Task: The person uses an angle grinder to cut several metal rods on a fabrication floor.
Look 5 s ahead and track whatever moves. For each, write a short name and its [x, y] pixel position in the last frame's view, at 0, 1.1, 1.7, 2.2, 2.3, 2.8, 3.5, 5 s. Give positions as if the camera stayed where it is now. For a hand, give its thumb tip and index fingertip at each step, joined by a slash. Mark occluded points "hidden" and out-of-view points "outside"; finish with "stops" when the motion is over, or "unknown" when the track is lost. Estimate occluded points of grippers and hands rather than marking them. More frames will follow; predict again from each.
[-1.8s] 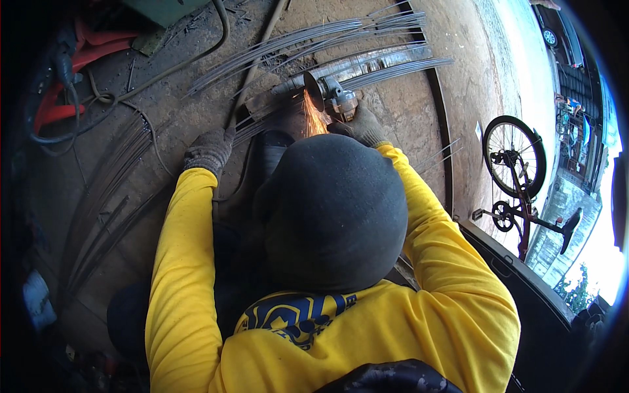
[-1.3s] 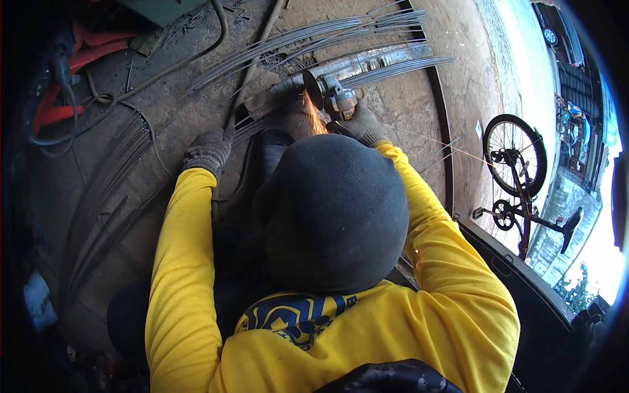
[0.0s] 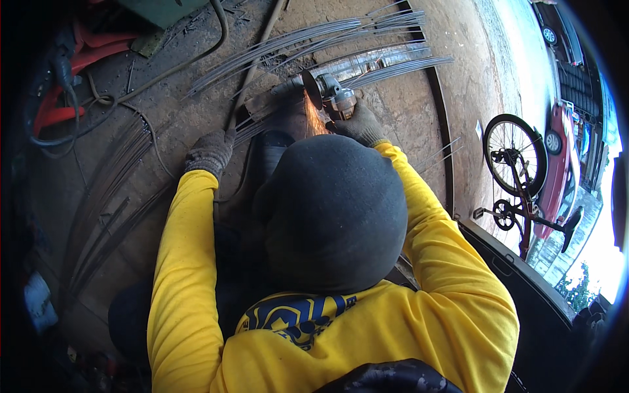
angle grinder: [337, 98] [362, 99] [364, 110] [362, 111] [363, 112] [363, 111] [371, 113] [365, 118]
left hand: [233, 128]/[220, 139] [242, 129]/[229, 136] [242, 123]/[230, 131] [236, 118]/[224, 123] [238, 120]/[228, 121] [213, 145]/[213, 138] [217, 138]/[217, 135] [220, 130]/[221, 128]
right hand: [331, 124]/[350, 101] [346, 124]/[363, 108] [348, 135]/[365, 122] [346, 138]/[364, 126] [345, 139]/[363, 125] [345, 138]/[361, 126] [353, 139]/[367, 130] [349, 143]/[367, 133]

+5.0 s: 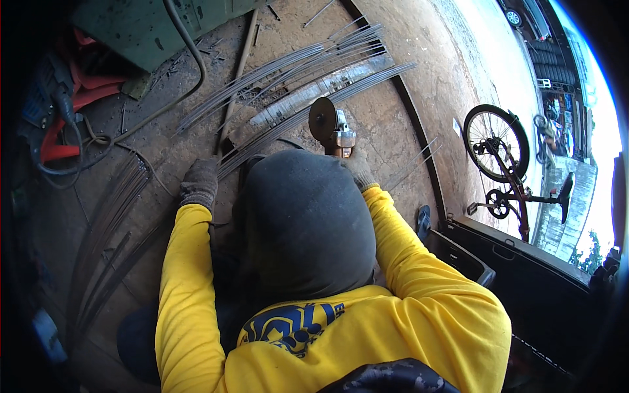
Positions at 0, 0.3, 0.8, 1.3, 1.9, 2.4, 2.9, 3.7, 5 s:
left hand: [210, 163]/[211, 161] [211, 160]/[211, 160] [199, 178]/[197, 175] [213, 161]/[210, 159] [222, 153]/[217, 152] [220, 154]/[217, 151] [210, 167]/[205, 168] stops

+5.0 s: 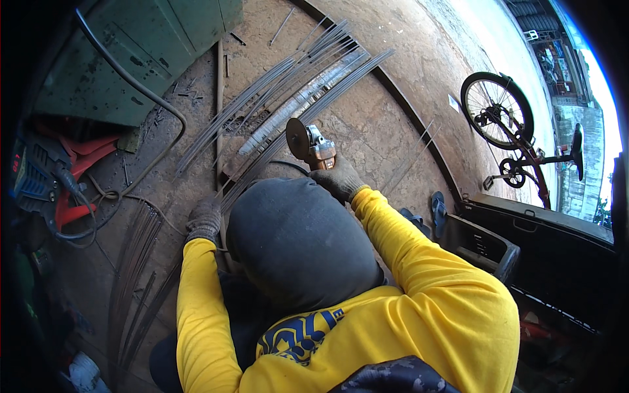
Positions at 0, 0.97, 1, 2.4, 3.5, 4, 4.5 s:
angle grinder: [319, 148] [312, 143] [310, 143] [295, 145] [307, 136] [303, 138] [300, 139]
left hand: [217, 199]/[213, 198] [218, 196]/[216, 196] [218, 196]/[216, 197] [219, 196]/[217, 197] [226, 186]/[219, 189] stops
right hand: [311, 175]/[324, 155] [310, 173]/[321, 152] [309, 172]/[319, 150] [299, 170]/[311, 142] [308, 165]/[319, 143] [305, 164]/[315, 141] [302, 165]/[313, 142]

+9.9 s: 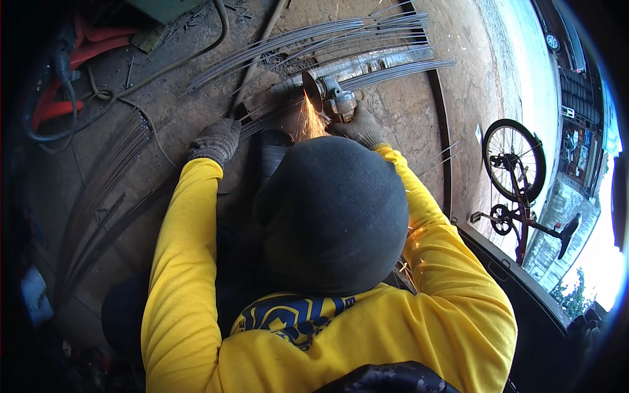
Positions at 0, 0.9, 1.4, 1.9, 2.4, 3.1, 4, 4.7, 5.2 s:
angle grinder: [337, 99] [338, 99] [338, 98] [335, 99] [337, 97] [337, 99] [338, 100] [351, 94] [340, 101]

